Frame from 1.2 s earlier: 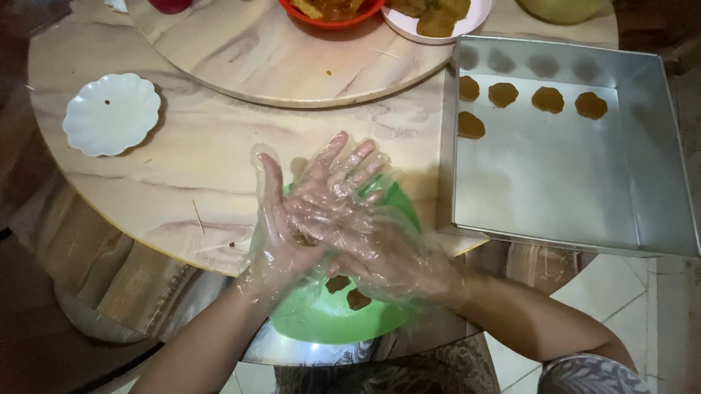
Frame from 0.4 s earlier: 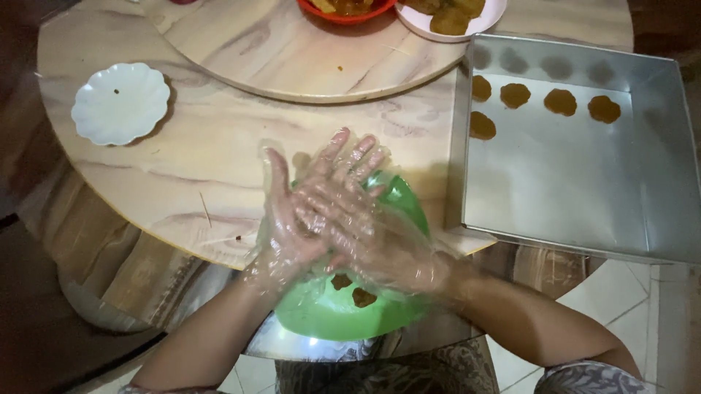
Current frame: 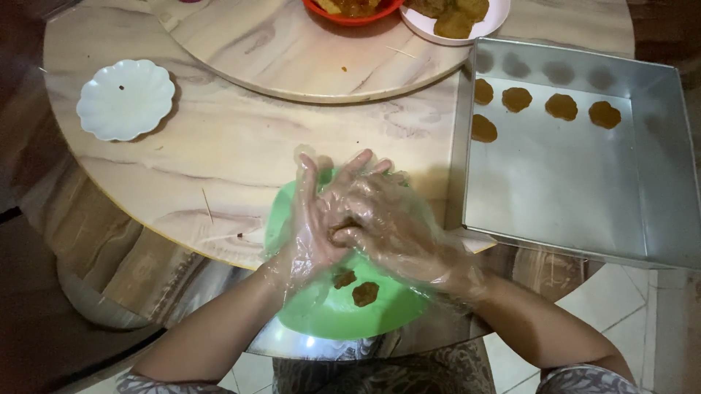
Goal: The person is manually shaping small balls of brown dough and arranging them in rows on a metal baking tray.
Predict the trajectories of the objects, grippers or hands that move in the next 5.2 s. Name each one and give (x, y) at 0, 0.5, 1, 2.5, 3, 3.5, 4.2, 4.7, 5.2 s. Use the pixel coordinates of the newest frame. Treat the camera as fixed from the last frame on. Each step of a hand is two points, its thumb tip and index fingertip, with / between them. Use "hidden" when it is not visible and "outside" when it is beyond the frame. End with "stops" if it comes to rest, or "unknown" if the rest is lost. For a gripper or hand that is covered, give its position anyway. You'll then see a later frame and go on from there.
piece of brown dough: (343, 229) (332, 223) (320, 216) (314, 232) (329, 238) (329, 206) (324, 204) (338, 217) hidden
left hand: (302, 191)/(346, 143) (276, 158)/(363, 135) (285, 161)/(359, 139) (277, 146)/(359, 135) (299, 153)/(369, 151) (295, 157)/(371, 147) (281, 141)/(364, 132) (297, 145)/(374, 148) (295, 148)/(364, 146)
right hand: (338, 231)/(344, 220) (334, 243)/(324, 217) (336, 245)/(304, 186) (323, 273)/(308, 207) (354, 225)/(321, 222) (345, 255)/(372, 240) (345, 193)/(336, 167) (326, 230)/(321, 206) (343, 198)/(338, 215)

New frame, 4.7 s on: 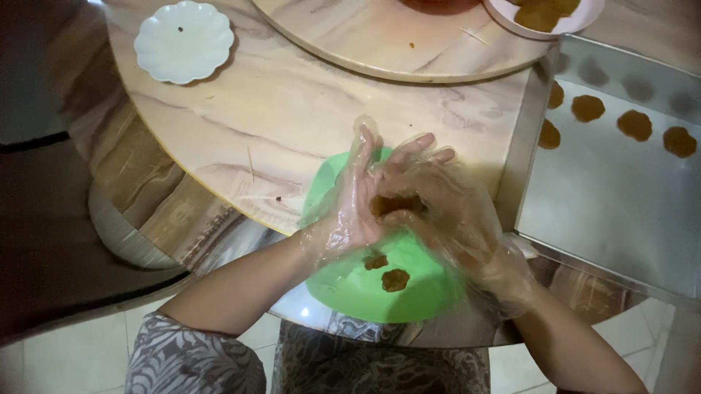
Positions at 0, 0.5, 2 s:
piece of brown dough: (392, 205) hidden (373, 196)
left hand: (361, 122)/(436, 139) (356, 125)/(427, 135) (323, 114)/(416, 105)
right hand: (386, 217)/(380, 190) (405, 186)/(396, 203) (412, 182)/(396, 155)

